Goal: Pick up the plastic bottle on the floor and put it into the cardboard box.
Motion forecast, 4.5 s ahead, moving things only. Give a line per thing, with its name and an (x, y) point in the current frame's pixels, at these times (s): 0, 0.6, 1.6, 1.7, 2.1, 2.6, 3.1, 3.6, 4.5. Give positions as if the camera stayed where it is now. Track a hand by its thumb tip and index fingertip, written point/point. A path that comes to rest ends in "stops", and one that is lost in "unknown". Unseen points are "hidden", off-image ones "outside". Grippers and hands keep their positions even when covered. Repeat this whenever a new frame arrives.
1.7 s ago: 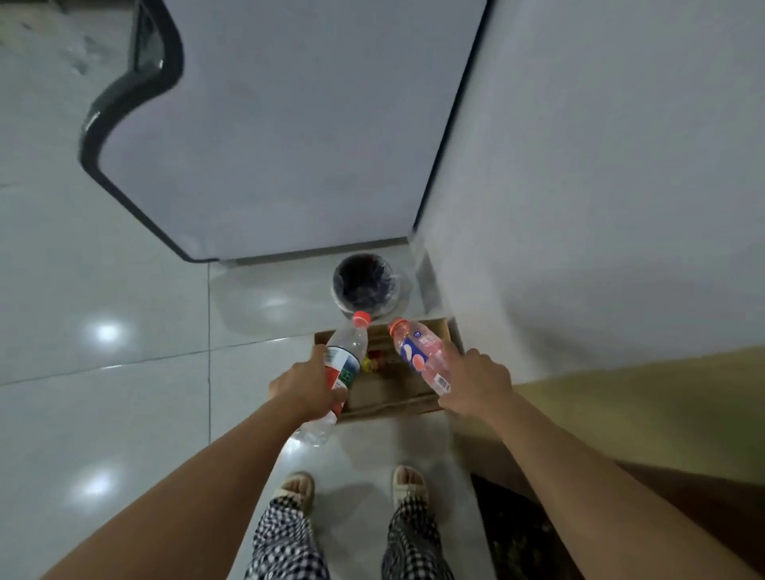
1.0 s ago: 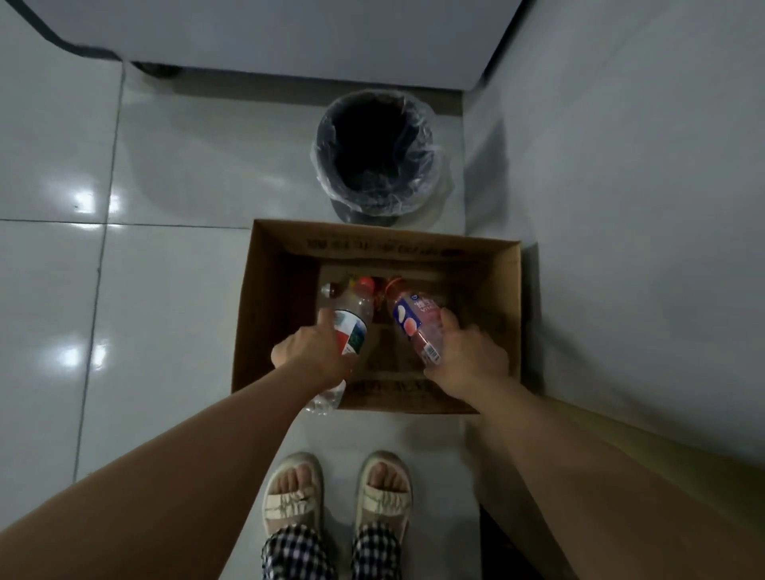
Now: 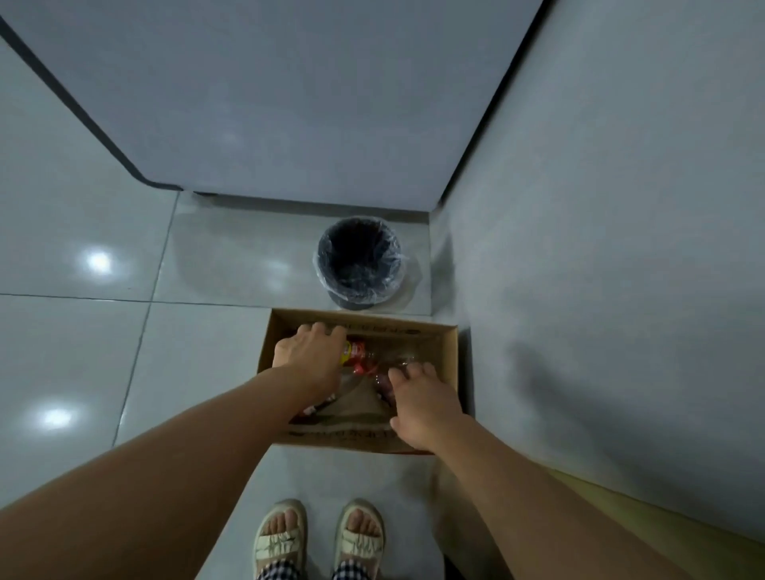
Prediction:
left hand: (343, 365)/(342, 332) outside unknown
right hand: (391, 414)/(389, 366) (218, 339)/(195, 189) unknown

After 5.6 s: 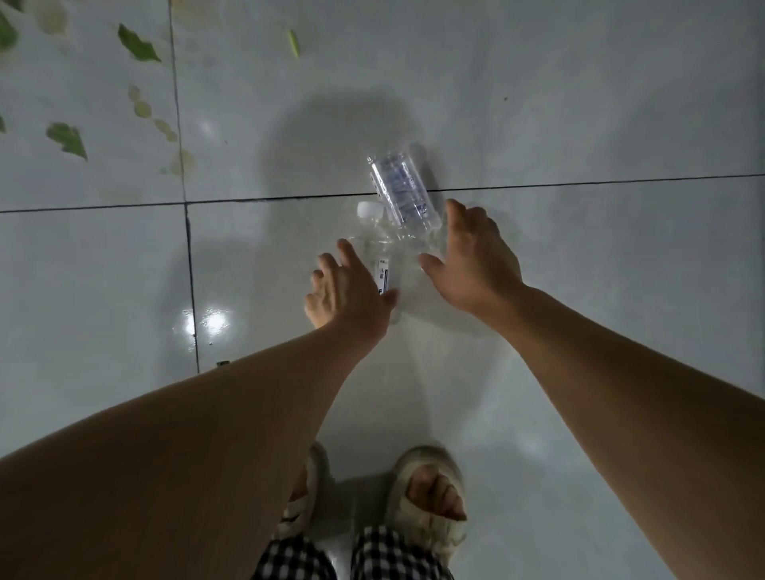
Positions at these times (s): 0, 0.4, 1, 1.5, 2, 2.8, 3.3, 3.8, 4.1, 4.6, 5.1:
small clear bottle with white cap: (377, 261) (331, 250) (289, 169) hidden hidden hidden hidden hidden hidden hidden hidden
small clear bottle with blue-printed label: (405, 200) (401, 195) (432, 187) hidden hidden hidden hidden hidden hidden hidden hidden
left hand: (395, 288)/(348, 250) (345, 270)/(302, 242) (319, 202)/(249, 156) unknown
right hand: (420, 252)/(448, 203) (389, 232)/(428, 179) (435, 217)/(475, 171) unknown

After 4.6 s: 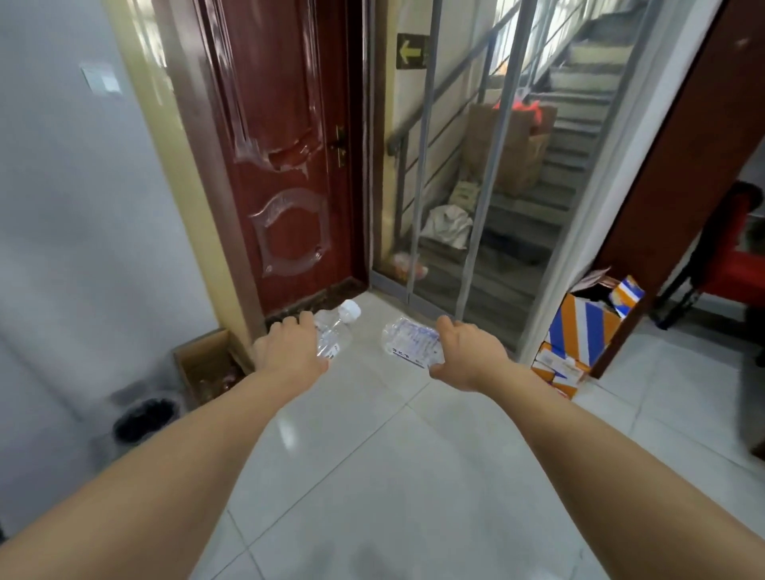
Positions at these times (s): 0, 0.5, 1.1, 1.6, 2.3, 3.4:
small clear bottle with white cap: (326, 335) (357, 249) (331, 208) (288, 224) (226, 256) (223, 372)
small clear bottle with blue-printed label: (417, 343) (420, 249) (378, 203) (321, 205) (237, 229) (219, 351)
left hand: (328, 351)/(306, 322) (358, 260)/(342, 244) (335, 214)/(318, 205) (294, 225)/(273, 221) (235, 255)/(213, 260) (226, 367)/(217, 379)
right hand: (428, 361)/(439, 329) (431, 258)/(435, 241) (387, 207)/(383, 194) (332, 206)/(323, 197) (247, 226)/(236, 222) (226, 346)/(214, 348)

